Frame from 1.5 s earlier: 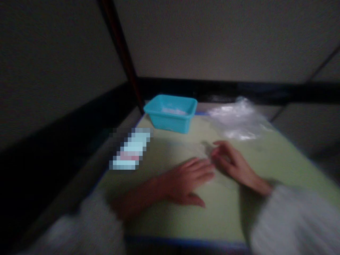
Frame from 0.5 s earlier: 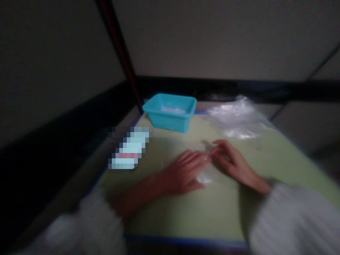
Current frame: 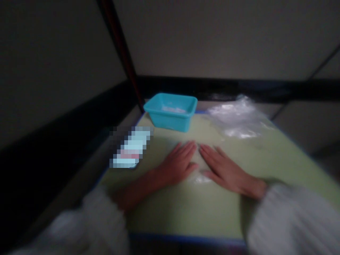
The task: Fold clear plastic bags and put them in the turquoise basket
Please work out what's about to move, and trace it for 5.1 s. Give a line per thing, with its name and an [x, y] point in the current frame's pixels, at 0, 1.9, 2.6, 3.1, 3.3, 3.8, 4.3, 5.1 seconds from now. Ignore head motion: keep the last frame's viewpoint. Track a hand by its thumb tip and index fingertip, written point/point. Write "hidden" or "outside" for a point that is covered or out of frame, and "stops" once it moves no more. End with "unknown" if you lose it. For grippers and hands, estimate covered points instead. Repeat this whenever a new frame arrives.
clear plastic bag: [199, 164] [198, 166] [195, 173] [196, 180] [196, 182] [200, 182] [200, 183] [200, 177]
left hand: [196, 166]/[197, 148] [193, 178]/[196, 180] [202, 208]/[203, 202] [214, 243]/[226, 221] outside/[235, 231] [185, 156]/[193, 150] [184, 153]/[189, 149] [182, 150]/[188, 142]
right hand: [204, 174]/[200, 150] [216, 156]/[209, 150] [209, 165]/[201, 152] [206, 179]/[191, 161] [203, 185]/[187, 167] [234, 162]/[222, 162] [226, 164]/[213, 155] [208, 155]/[202, 137]

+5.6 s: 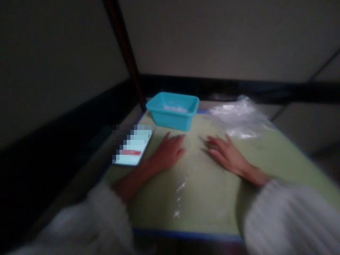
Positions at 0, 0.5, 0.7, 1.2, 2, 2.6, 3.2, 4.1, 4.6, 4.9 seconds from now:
left hand: [183, 149]/[186, 138] [184, 151]/[185, 139] [183, 149]/[183, 137] [197, 166]/[205, 159] [205, 188]/[215, 189] [194, 164]/[196, 146] [206, 187]/[212, 160] outside/[240, 220] [207, 192]/[216, 166] [204, 185]/[212, 164]
right hand: [211, 151]/[205, 139] [210, 245]/[182, 204] [216, 250]/[185, 209] [221, 164]/[209, 158] [204, 158]/[196, 149] [207, 167]/[202, 147] [213, 159]/[210, 138] [215, 155]/[211, 136] [219, 153]/[213, 135] [220, 153]/[211, 139]

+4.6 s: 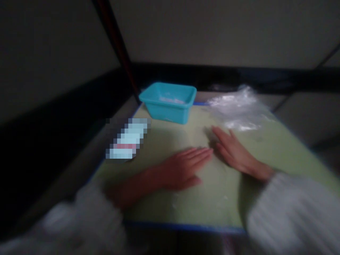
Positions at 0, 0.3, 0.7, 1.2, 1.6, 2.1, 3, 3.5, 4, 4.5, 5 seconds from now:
clear plastic bag: [200, 164] [200, 164] [198, 163] [198, 163] [199, 164] [201, 155] [202, 148] [202, 146] [201, 145] stops
left hand: [204, 185]/[213, 159] [200, 178]/[209, 157] [188, 136]/[192, 141] [188, 151]/[192, 155] [188, 142]/[193, 155] [180, 133]/[185, 158] [191, 146]/[194, 154] [191, 142]/[193, 149] [191, 142]/[193, 148] [188, 144]/[191, 145] [183, 147]/[188, 143]
right hand: [217, 146]/[211, 128] [218, 146]/[209, 132] [218, 229]/[225, 226] [222, 225]/[226, 233] [225, 197]/[223, 199] [220, 152]/[223, 154] [223, 131]/[217, 137] [227, 154]/[214, 129] [225, 161]/[211, 130] [220, 151]/[214, 126] [217, 147]/[212, 123]

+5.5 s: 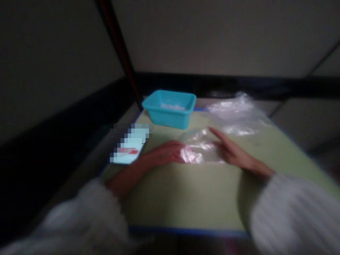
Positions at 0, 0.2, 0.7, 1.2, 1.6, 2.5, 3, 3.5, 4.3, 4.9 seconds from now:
left hand: [185, 149]/[190, 150] [185, 153]/[191, 151] [183, 152]/[190, 147] [188, 142]/[189, 140] [188, 140]/[185, 127] [182, 141]/[187, 133] [194, 155]/[194, 140] [193, 161]/[193, 142] [183, 176]/[190, 147] [191, 179]/[196, 152]
right hand: [222, 152]/[213, 129] [220, 152]/[210, 130] [213, 147]/[208, 135] [213, 147]/[207, 134] [214, 144]/[210, 130] [217, 144]/[210, 134] [205, 156]/[201, 141] [207, 159]/[202, 141] [228, 162]/[220, 155] [223, 162]/[224, 168]

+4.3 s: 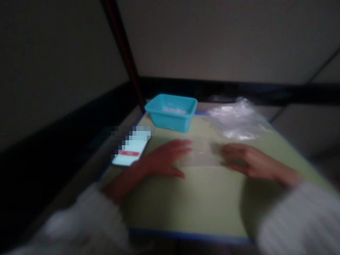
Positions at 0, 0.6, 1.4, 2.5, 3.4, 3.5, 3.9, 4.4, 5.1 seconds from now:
clear plastic bag: [202, 152] [201, 152] [200, 152] [204, 164] [207, 158] [208, 157] [210, 158] [205, 160] [204, 161]
left hand: [183, 179]/[191, 150] [190, 182]/[196, 155] [189, 182]/[195, 154] [188, 154]/[194, 169] [180, 145]/[181, 134] [185, 152]/[190, 142] [191, 161]/[197, 154] [186, 156]/[192, 150] [193, 167]/[197, 172]
right hand: [228, 166]/[220, 160] [223, 166]/[225, 172] [223, 162]/[219, 164] [229, 152]/[231, 156] [224, 144]/[227, 147] [226, 144]/[229, 147] [232, 154]/[232, 147] [232, 174]/[230, 173] [243, 216]/[225, 206]

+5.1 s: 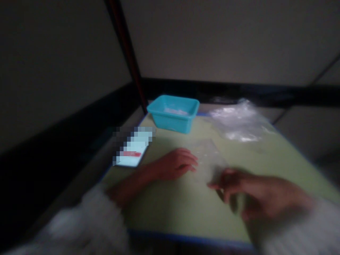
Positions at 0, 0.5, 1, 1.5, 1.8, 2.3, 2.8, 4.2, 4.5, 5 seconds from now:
left hand: [195, 168]/[198, 173] [195, 168]/[199, 172] [198, 179]/[205, 180] [194, 167]/[200, 164] [191, 158]/[197, 144] [191, 156]/[195, 143] [199, 166]/[202, 148] [203, 177]/[202, 150] [201, 176]/[201, 150] [201, 177]/[200, 152]
right hand: [245, 220]/[227, 208] [229, 221]/[207, 194] [224, 166]/[215, 145] [226, 176]/[216, 147] [225, 179]/[215, 148] [226, 180]/[216, 148] [210, 179]/[204, 150] [230, 184]/[219, 147] [224, 175]/[217, 144] [215, 183]/[208, 152]

